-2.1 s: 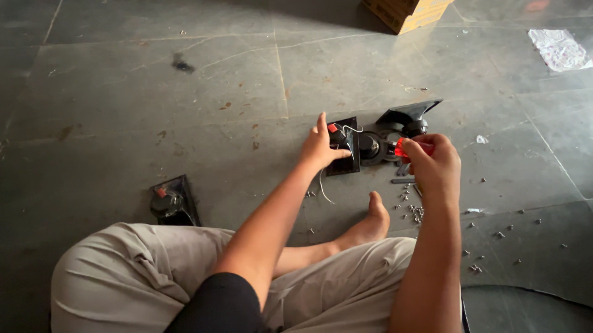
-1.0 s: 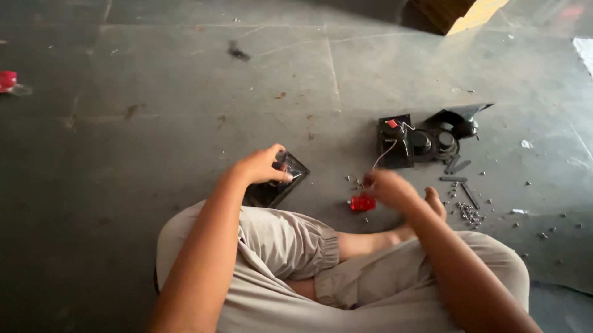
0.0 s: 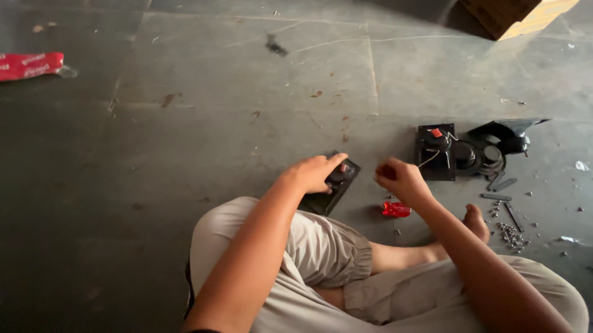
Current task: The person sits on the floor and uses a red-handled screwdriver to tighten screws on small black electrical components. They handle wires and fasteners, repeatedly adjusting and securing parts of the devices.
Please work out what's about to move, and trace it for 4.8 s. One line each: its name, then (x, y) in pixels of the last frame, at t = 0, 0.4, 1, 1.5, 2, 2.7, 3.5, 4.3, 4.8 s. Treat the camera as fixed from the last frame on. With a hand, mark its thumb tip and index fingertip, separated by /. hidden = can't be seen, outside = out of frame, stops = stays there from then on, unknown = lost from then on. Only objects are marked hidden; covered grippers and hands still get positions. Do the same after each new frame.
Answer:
red-handled screwdriver: (395, 210) (395, 210) (395, 210) (395, 210) (395, 210) (393, 185) (380, 187) (367, 181) (371, 189)
black horn tweeter: (334, 184) (341, 186) stops
left hand: (330, 193)/(344, 157) (339, 196)/(339, 169) (348, 197)/(344, 170) (340, 202)/(345, 174) (343, 200)/(350, 172) stops
right hand: (377, 178)/(381, 172) (364, 181)/(365, 177) (366, 186)/(368, 181) (362, 193)/(364, 188) (393, 192)/(395, 172) (393, 195)/(396, 173) (381, 196)/(376, 178) (367, 188)/(369, 175) (369, 200)/(381, 176)

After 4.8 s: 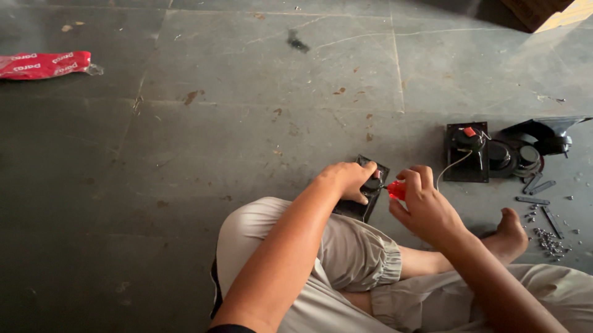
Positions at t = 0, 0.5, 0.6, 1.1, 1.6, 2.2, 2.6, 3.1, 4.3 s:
red-handled screwdriver: (397, 190) (403, 185) (398, 184) (389, 175) (401, 181) (404, 181) (403, 185) (410, 177) (398, 178)
black horn tweeter: (365, 190) (366, 190) (366, 189) (366, 188) (372, 186) stops
left hand: (362, 203)/(372, 173) (362, 202)/(372, 173) (363, 203)/(372, 172) (363, 202)/(371, 171) (369, 200)/(378, 168) stops
right hand: (392, 200)/(405, 176) (398, 188)/(411, 164) (403, 179)/(417, 167) (385, 184)/(395, 171) (413, 195)/(404, 169) (401, 185)/(414, 191) (422, 193)/(422, 181) (416, 186)/(412, 165) (408, 172)/(422, 177)

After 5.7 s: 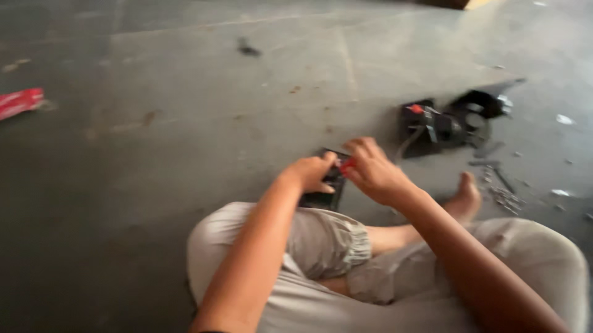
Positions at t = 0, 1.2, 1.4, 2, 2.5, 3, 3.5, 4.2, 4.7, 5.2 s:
red-handled screwdriver: (347, 166) (344, 166) (361, 158) (354, 161) (383, 189) (374, 208) stops
black horn tweeter: (328, 181) (339, 177) (341, 175) (337, 176) (331, 173) (330, 179) (334, 179) (343, 179) stops
left hand: (331, 193)/(332, 162) (340, 188)/(341, 157) (338, 188)/(342, 158) (337, 186)/(337, 156) (337, 184)/(329, 154) (329, 181)/(343, 159) (335, 179)/(322, 157) (343, 183)/(330, 158) stops
right hand: (344, 170)/(346, 145) (351, 164)/(356, 159) (362, 157)/(370, 140) (353, 156)/(375, 151) (382, 181)/(393, 183) (392, 164)/(395, 150) (388, 169)/(391, 163) (356, 167)/(354, 162) (355, 167)/(354, 161) (354, 173)/(350, 166)

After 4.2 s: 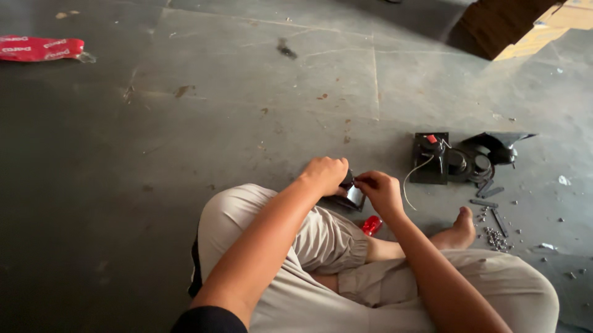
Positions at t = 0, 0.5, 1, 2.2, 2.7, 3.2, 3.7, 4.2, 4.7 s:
red-handled screwdriver: (372, 225) (372, 225) (372, 225) hidden (389, 182) (380, 176) (375, 174) (355, 172) (360, 178)
left hand: (344, 195)/(338, 169) (345, 195)/(339, 169) (343, 195)/(336, 169) (343, 190)/(361, 171) (337, 191)/(352, 173) (334, 191)/(353, 165) (337, 191)/(350, 158) (339, 192)/(346, 166) (338, 195)/(343, 159)
right hand: (359, 183)/(359, 178) (359, 183)/(359, 177) (357, 188)/(354, 181) (365, 225)/(372, 223) (378, 179)/(385, 175) (365, 176)/(377, 168) (360, 176)/(373, 165) (356, 167)/(365, 153) (357, 180)/(361, 175)

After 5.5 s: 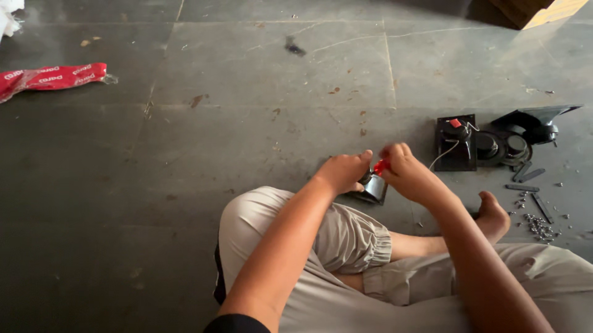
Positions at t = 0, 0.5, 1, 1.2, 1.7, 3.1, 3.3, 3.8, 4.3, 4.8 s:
right hand: (376, 163)/(384, 147) (374, 162)/(389, 152) (387, 157)/(396, 146) (388, 160)/(398, 146) (378, 165)/(392, 145) (380, 166)/(390, 146) (377, 162)/(392, 156) (384, 167)/(383, 149) (384, 173)/(389, 157) (388, 173)/(395, 159)

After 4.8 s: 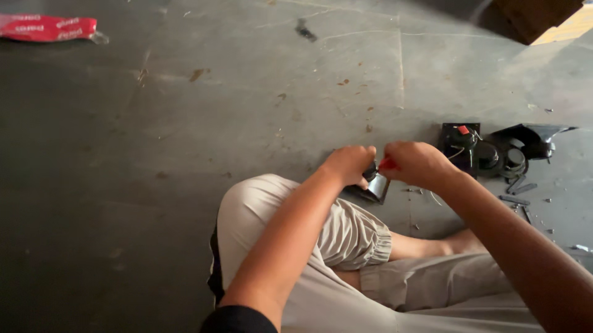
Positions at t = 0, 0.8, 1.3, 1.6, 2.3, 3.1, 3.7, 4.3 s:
right hand: (384, 172)/(392, 160) (384, 174)/(394, 168) (383, 163)/(394, 159) (386, 176)/(391, 158) (387, 172)/(387, 157) (388, 160)/(397, 166) (385, 168)/(384, 150) (382, 171)/(395, 169)

